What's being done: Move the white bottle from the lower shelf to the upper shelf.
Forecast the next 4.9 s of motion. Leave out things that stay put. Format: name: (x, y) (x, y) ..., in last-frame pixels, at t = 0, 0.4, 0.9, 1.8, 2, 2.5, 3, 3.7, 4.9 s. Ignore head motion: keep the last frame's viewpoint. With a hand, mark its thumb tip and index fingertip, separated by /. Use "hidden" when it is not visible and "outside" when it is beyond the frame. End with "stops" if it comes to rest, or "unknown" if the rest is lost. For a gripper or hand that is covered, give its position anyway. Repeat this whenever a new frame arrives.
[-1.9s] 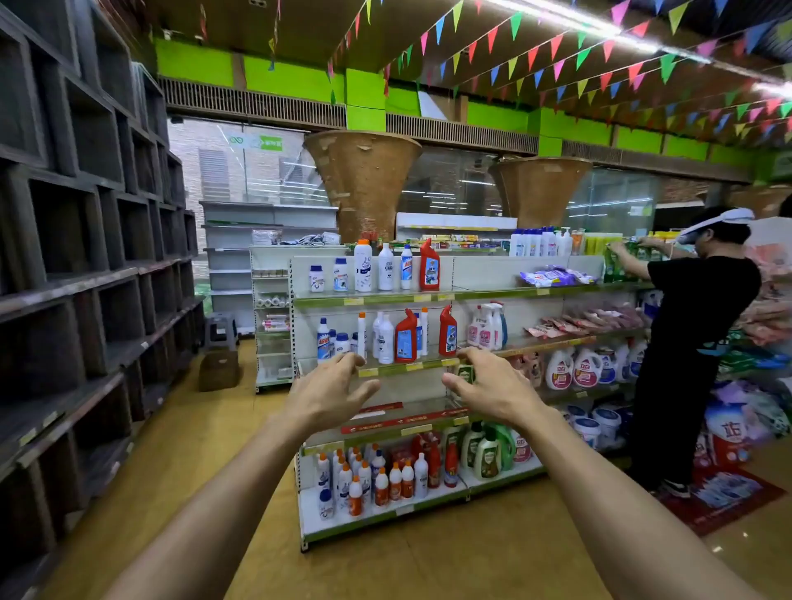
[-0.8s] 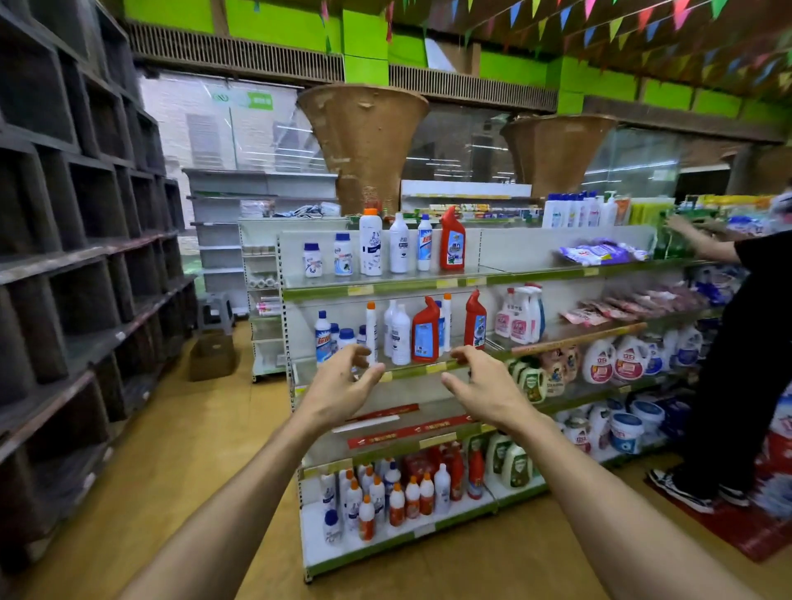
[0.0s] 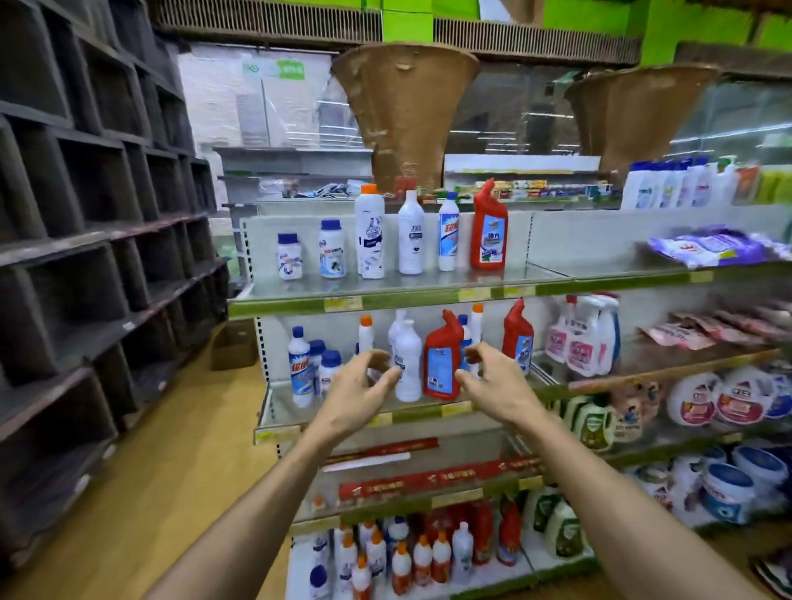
white ribbed bottle with white cap: (407, 362) (407, 362) (407, 362) (404, 366) (403, 364) (399, 317) (401, 284) (425, 228) (418, 237)
left hand: (398, 367)/(391, 359) (400, 348)/(396, 344) (383, 332)/(384, 333) (384, 335)/(385, 335) (380, 332)/(385, 335) (386, 301)/(403, 312) (381, 277)/(410, 285) (410, 224)/(426, 234) (428, 262)/(417, 250)
right hand: (459, 370)/(466, 353) (445, 351)/(448, 339) (414, 332)/(419, 327) (397, 341)/(398, 332) (403, 342)/(401, 332) (408, 255)/(402, 250) (408, 220)/(402, 218) (427, 179)/(422, 186) (424, 203)/(422, 200)

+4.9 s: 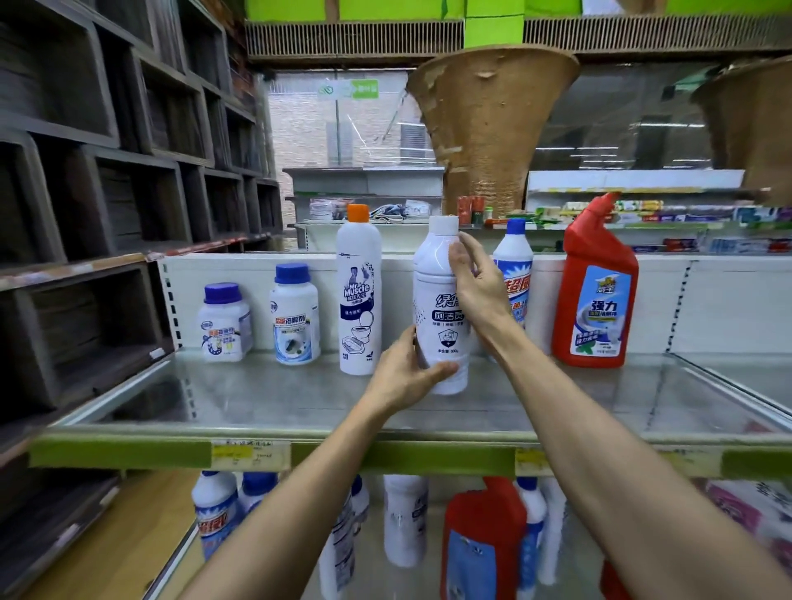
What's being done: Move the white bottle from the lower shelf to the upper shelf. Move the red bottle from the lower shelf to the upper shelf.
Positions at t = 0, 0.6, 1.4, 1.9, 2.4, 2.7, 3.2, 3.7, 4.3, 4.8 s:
red angled-neck cleaner bottle: (483, 547) (483, 547) (476, 566) (462, 583) (460, 517) (458, 514) (439, 464) (454, 435) (586, 375) (675, 302)
left hand: (456, 366)/(438, 335) (393, 415)/(409, 419) (399, 534)/(414, 551) (403, 544)/(414, 551) (405, 555)/(423, 543) (388, 503)/(445, 521) (406, 475)/(469, 523) (433, 497)/(439, 477) (568, 409)/(567, 402) (669, 334)/(644, 324)
right hand: (452, 242)/(455, 236) (486, 375)/(473, 377) (463, 532)/(476, 506) (460, 525)/(468, 496) (489, 403)/(501, 421) (461, 409)/(458, 368) (394, 362)/(439, 354) (379, 330)/(453, 309) (629, 328)/(606, 337) (729, 280)/(692, 277)

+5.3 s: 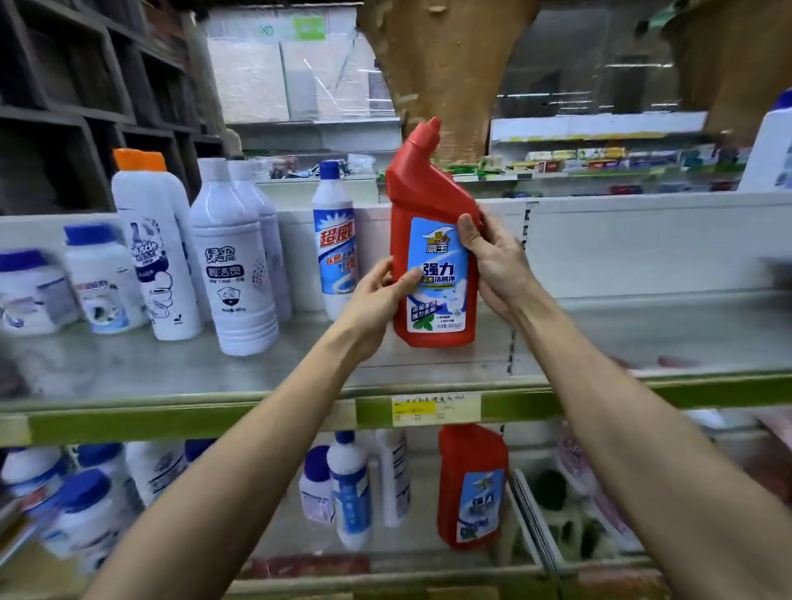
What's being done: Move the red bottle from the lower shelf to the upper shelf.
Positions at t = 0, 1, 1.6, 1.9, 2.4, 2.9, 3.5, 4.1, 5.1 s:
red angled-neck cleaner bottle: (471, 485) (471, 485) (471, 485) (471, 485) (474, 489) (451, 497) (433, 407) (424, 235) (437, 251)
left hand: (420, 274)/(417, 264) (343, 307)/(362, 303) (363, 462)/(385, 471) (394, 460)/(414, 472) (393, 463)/(412, 475) (384, 472)/(403, 487) (405, 477)/(395, 442) (408, 287)/(404, 277) (417, 289)/(396, 274)
right hand: (457, 219)/(449, 213) (458, 279)/(450, 281) (468, 469)/(461, 475) (445, 458)/(489, 408) (457, 513)/(477, 448) (430, 513)/(453, 426) (396, 363)/(435, 310) (457, 262)/(453, 243) (479, 278)/(488, 264)

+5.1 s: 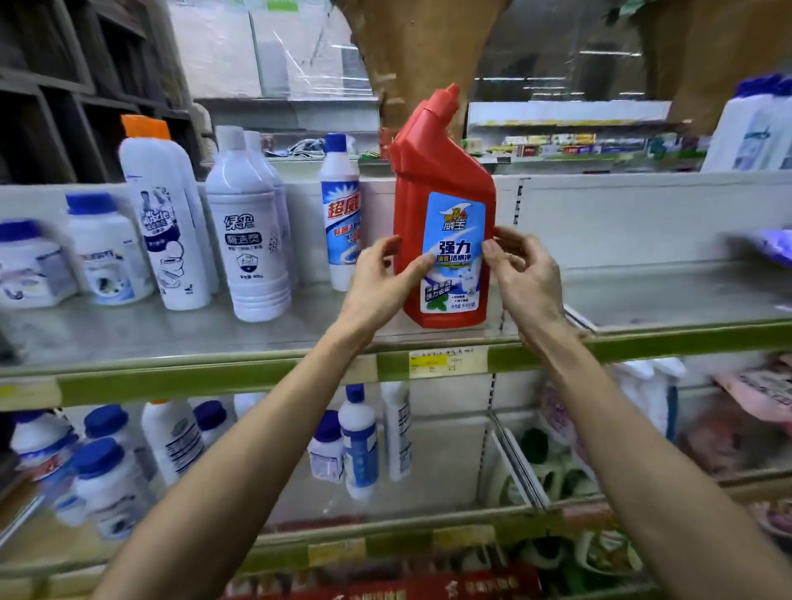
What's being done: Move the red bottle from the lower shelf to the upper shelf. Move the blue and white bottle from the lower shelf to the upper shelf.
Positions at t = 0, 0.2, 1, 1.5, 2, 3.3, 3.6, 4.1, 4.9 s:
blue and white bottle with blue cap: (359, 442) (359, 442) (359, 442) (339, 469) (284, 431) (286, 302) (278, 297) (301, 217) (337, 227)
left hand: (431, 253)/(407, 241) (366, 266)/(375, 266) (271, 418)/(295, 430) (262, 462)/(284, 474) (242, 432)/(285, 434) (249, 341)/(317, 345) (228, 322)/(318, 335) (321, 265)/(308, 242) (356, 264)/(331, 247)
right hand: (486, 243)/(493, 232) (457, 276)/(454, 275) (345, 401)/(359, 378) (319, 446)/(320, 429) (260, 361)/(262, 342) (261, 130)/(278, 168) (271, 143)/(263, 175) (274, 78)/(272, 111) (321, 137)/(325, 146)

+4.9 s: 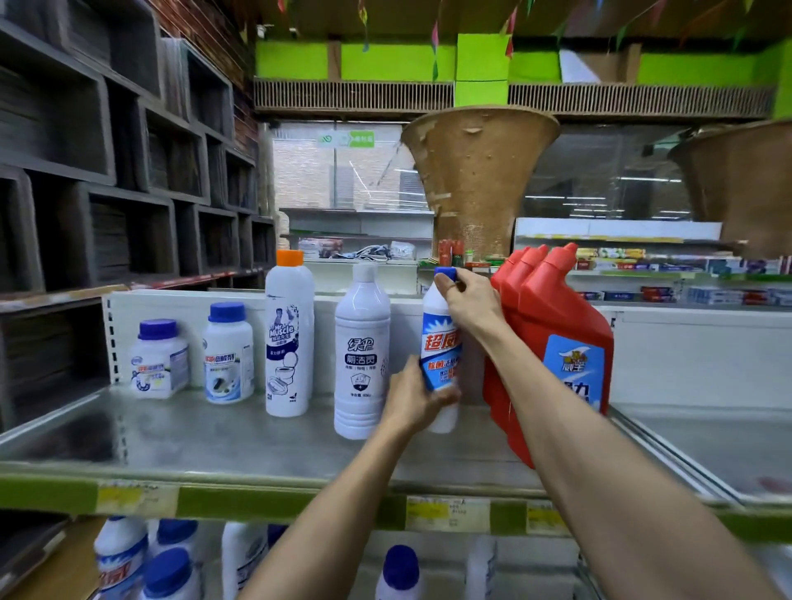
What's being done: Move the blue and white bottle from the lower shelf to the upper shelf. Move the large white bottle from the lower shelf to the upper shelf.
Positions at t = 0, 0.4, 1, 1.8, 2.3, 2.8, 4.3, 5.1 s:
large white bottle with orange cap: (244, 559) (244, 559) (244, 559) (244, 559) (244, 559) outside (270, 346) (280, 340)
left hand: (461, 390)/(433, 369) (465, 396)/(439, 364) (360, 455)/(373, 451) (114, 595)/(142, 597) (123, 592)/(149, 592) (112, 599)/(143, 596) (266, 389)/(272, 371) (280, 377)/(286, 360)
right hand: (439, 274)/(438, 279) (440, 282)/(444, 281) (424, 411)/(416, 416) (236, 584)/(225, 599) (211, 555)/(275, 496) outside/(207, 579) (260, 323)/(275, 302) (258, 311)/(282, 301)

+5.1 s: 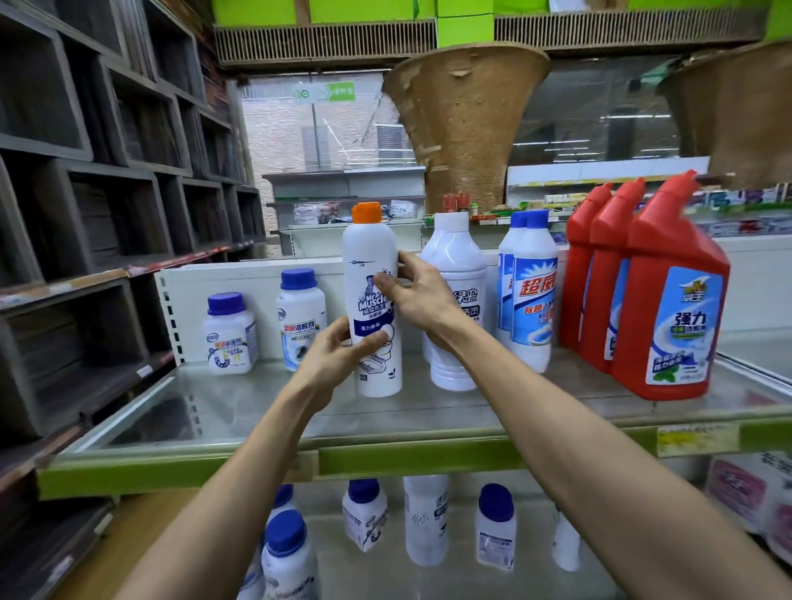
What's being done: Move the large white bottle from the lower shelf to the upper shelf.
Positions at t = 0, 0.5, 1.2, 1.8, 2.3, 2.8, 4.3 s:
large white bottle with orange cap: (566, 541) (566, 541) (566, 541) (566, 541) (580, 553) outside (359, 320)
left hand: (384, 338)/(380, 320) (376, 338)/(367, 321) (410, 482)/(430, 500) (517, 549)/(536, 567) (493, 580)/(510, 592) (437, 582)/(462, 593) (385, 359)/(363, 337)
right hand: (365, 270)/(375, 260) (367, 278)/(380, 259) (517, 491)/(511, 521) (554, 477)/(589, 438) (545, 554)/(539, 512) (616, 498)/(584, 486) (361, 279)/(379, 245)

